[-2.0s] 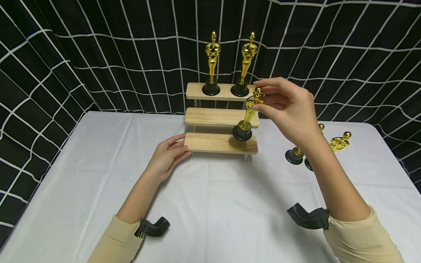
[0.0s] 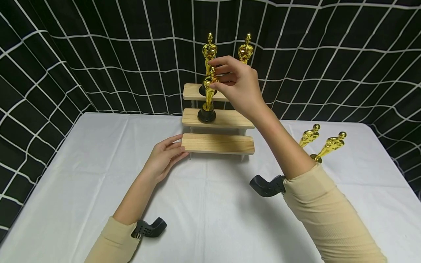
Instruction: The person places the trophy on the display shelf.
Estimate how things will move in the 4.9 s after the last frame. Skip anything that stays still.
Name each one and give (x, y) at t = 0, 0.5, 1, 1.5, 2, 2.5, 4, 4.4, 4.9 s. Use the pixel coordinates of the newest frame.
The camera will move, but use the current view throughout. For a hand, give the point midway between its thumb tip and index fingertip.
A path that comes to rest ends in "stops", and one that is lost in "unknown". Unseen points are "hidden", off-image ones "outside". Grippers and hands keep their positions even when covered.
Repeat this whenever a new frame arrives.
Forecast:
right hand: (219, 80) (214, 81) (219, 84) (230, 96) (244, 103) (257, 108) (306, 126) (314, 127) (315, 127)

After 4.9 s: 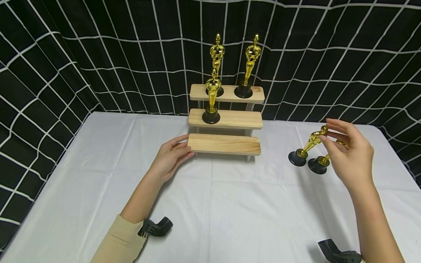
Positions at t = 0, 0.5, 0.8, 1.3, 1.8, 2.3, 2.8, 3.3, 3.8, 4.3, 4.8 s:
gold trophy with black base: (309, 145) (307, 146) (306, 147) (305, 146) (302, 144) (300, 138) (296, 129) (292, 122) (285, 114) (273, 107) (261, 101)
right hand: (323, 129) (317, 132) (315, 132) (314, 131) (312, 128) (310, 122) (308, 114) (303, 105) (297, 97) (287, 90) (274, 84)

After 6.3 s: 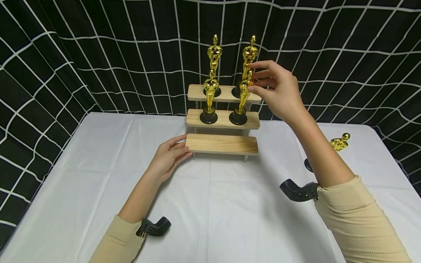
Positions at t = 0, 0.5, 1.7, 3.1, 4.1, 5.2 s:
right hand: (254, 83) (260, 87) (293, 106) (335, 122) (342, 130) (337, 138)

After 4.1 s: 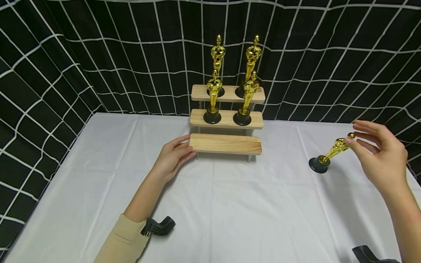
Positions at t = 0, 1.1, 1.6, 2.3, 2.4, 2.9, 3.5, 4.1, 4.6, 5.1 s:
gold trophy with black base: (335, 151) (334, 151) (329, 150) (318, 146) (316, 145) (308, 140) (297, 134) (277, 128) (259, 126) (240, 124)
right hand: (347, 130) (342, 138) (339, 136) (329, 131) (328, 130) (319, 125) (307, 118) (287, 111) (270, 109) (252, 107)

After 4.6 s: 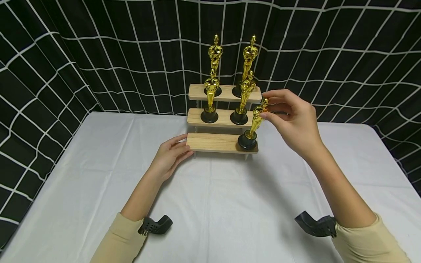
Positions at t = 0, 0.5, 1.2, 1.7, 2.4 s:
gold trophy with black base: (255, 124) (237, 123) (218, 124) (211, 125) (210, 126)
right hand: (266, 108) (248, 106) (229, 108) (221, 110) (219, 111)

